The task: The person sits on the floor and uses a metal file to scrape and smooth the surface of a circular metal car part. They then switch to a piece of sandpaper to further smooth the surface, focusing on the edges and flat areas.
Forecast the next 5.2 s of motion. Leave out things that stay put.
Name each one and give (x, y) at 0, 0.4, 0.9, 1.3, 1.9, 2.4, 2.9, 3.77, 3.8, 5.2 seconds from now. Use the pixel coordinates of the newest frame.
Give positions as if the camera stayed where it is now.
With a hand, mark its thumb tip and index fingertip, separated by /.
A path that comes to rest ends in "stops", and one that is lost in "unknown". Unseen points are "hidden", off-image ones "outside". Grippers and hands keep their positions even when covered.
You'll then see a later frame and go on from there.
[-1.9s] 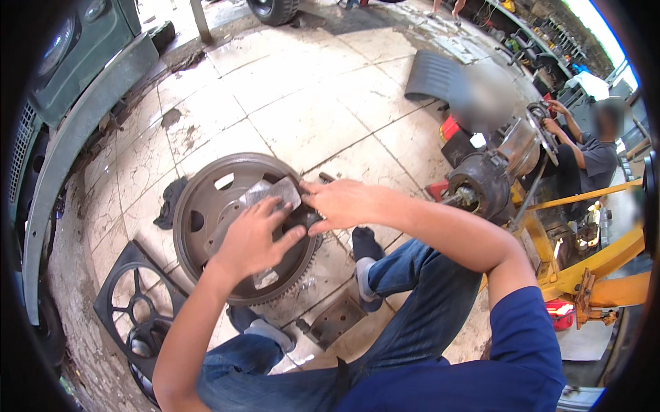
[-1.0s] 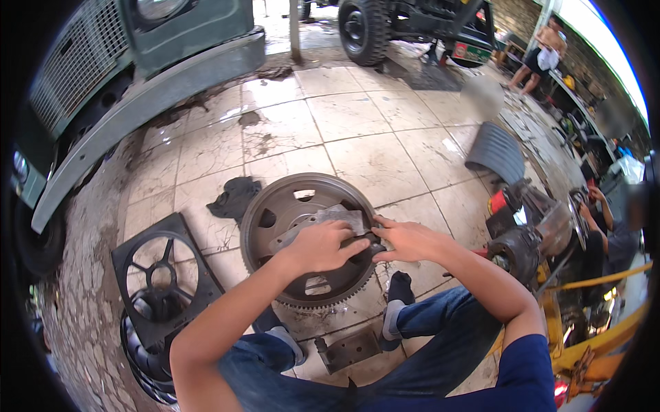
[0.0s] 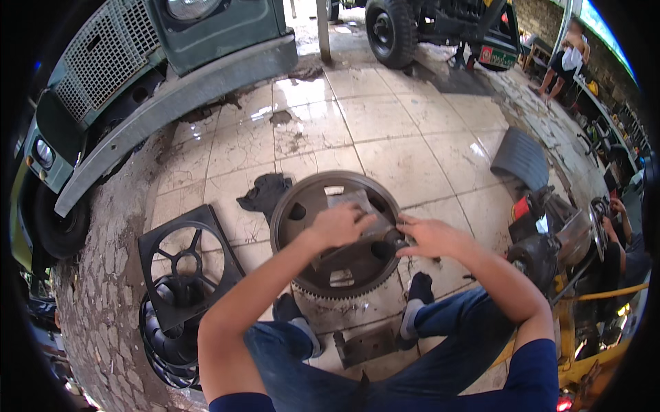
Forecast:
grey and red sandpaper piece: (351, 204) (369, 215) (346, 206) (350, 213) (383, 217) stops
left hand: (377, 225)/(367, 221) (376, 225)/(364, 229) (360, 212)/(349, 218) (365, 218)/(355, 225) (384, 233)/(377, 229) (386, 248)/(377, 230) (387, 250)/(384, 231) (392, 244)/(381, 223) (395, 244)/(383, 223) (380, 248)/(388, 227)
right hand: (398, 258)/(400, 229) (401, 255)/(402, 226) (399, 254)/(400, 224) (399, 254)/(399, 224) (397, 257)/(398, 226) (396, 255)/(395, 211) (397, 254)/(394, 202) (397, 255)/(391, 201) (397, 254)/(391, 201) (395, 256)/(388, 208)

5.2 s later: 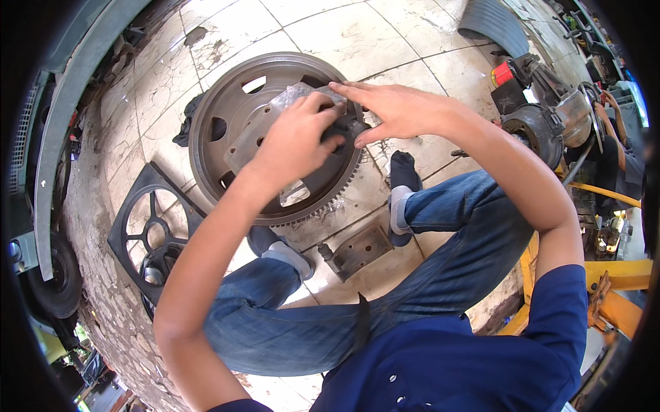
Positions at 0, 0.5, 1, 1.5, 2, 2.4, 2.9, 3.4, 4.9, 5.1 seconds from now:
grey and red sandpaper piece: (322, 98) (314, 98) (311, 98) (319, 96) (324, 102) (319, 98) (334, 105) (308, 95) (328, 103) (306, 92)
left hand: (333, 139)/(337, 107) (326, 148)/(327, 107) (323, 138)/(323, 104) (328, 121)/(333, 103) (338, 124)/(340, 108) (325, 118)/(327, 110) (339, 120)/(339, 114) (328, 114)/(327, 109) (332, 114)/(334, 109) (324, 110)/(326, 104)
right hand: (358, 144)/(331, 82) (357, 145)/(329, 69) (361, 143)/(333, 72) (358, 145)/(329, 72) (356, 147)/(331, 81) (356, 149)/(333, 87) (357, 147)/(331, 80) (357, 147)/(330, 82) (356, 152)/(333, 69) (357, 150)/(336, 66)

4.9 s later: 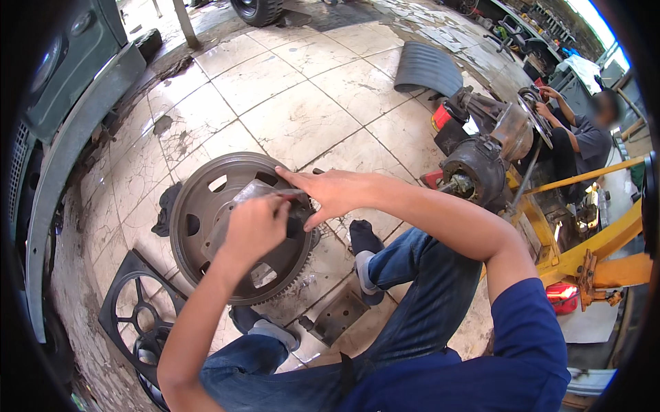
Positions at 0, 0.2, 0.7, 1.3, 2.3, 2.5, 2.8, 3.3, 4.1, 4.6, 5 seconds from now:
grey and red sandpaper piece: (282, 195) (263, 187) (295, 196) (286, 193) (268, 185) (289, 189) (283, 189) (290, 192) (302, 195) (279, 185) (282, 192)
left hand: (286, 204)/(288, 199) (280, 201)/(281, 195) (295, 206)/(298, 202) (302, 206)/(301, 204) (293, 208)/(288, 205) (289, 203)/(287, 200) (286, 204)/(283, 203) (291, 201)/(291, 198) (298, 200)/(302, 198) (280, 197)/(281, 191) (281, 200)/(289, 191)

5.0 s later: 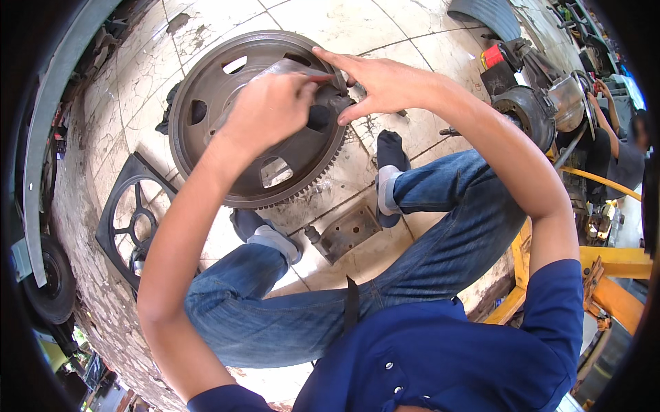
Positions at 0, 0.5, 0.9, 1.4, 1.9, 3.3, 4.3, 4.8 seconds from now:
grey and red sandpaper piece: (312, 76) (298, 65) (306, 67) (321, 69) (319, 68) (335, 86) (316, 73) (310, 71)
left hand: (310, 84)/(321, 77) (309, 75)/(319, 71) (315, 79)/(326, 73) (319, 79)/(325, 72) (309, 78)/(315, 72) (320, 93)/(333, 86) (315, 93)/(325, 86) (313, 90)/(319, 82)

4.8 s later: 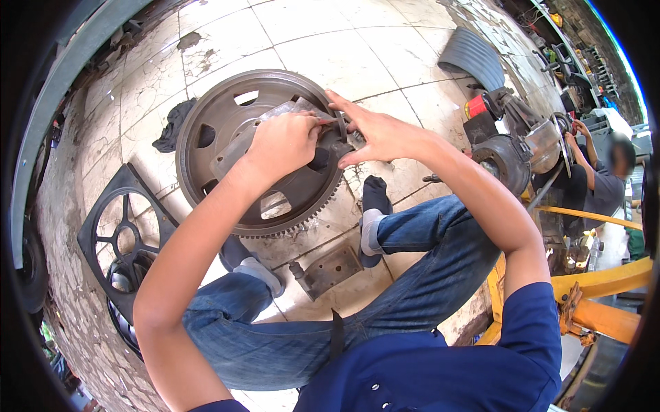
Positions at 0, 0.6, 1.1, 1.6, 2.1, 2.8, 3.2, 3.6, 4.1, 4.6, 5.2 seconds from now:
grey and red sandpaper piece: (316, 115) (324, 117) (328, 118) (347, 129) (332, 120) (317, 116) (322, 120) (336, 123) (320, 118) (301, 116) (308, 124)
left hand: (317, 133)/(321, 127) (327, 133)/(334, 131) (323, 128)/(333, 125) (339, 139)/(338, 137) (339, 147)/(340, 138) (313, 134)/(314, 134) (316, 133)/(319, 131) (315, 132)/(322, 127) (313, 124)/(310, 120) (247, 146)/(250, 141) (243, 144)/(249, 140)
right hand: (342, 169)/(329, 90) (342, 168)/(329, 89) (340, 169)/(331, 88) (344, 164)/(333, 84) (344, 164)/(332, 86) (343, 167)/(328, 89) (342, 167)/(327, 88) (343, 163)/(329, 88) (326, 137)/(314, 119) (315, 140)/(305, 128) (332, 152)/(319, 134)

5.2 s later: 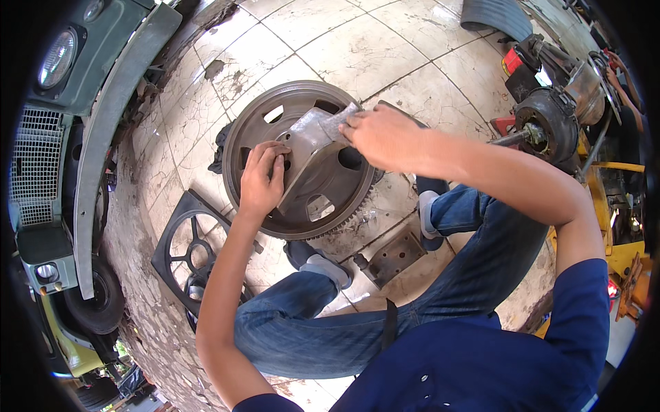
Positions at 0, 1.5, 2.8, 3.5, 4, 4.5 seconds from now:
grey and red sandpaper piece: (338, 124) (326, 112) (308, 124) (310, 130) (306, 126) (309, 124)
left hand: (281, 156)/(286, 151) (284, 150)/(285, 146) (251, 149)/(253, 123) (251, 145)/(260, 121) (254, 147)/(262, 125) (255, 142)/(259, 122)
right hand: (366, 145)/(352, 130) (335, 124)/(343, 125) (321, 131)/(328, 127) (326, 132)/(335, 129) (324, 130)/(332, 129) (325, 127)/(337, 125)

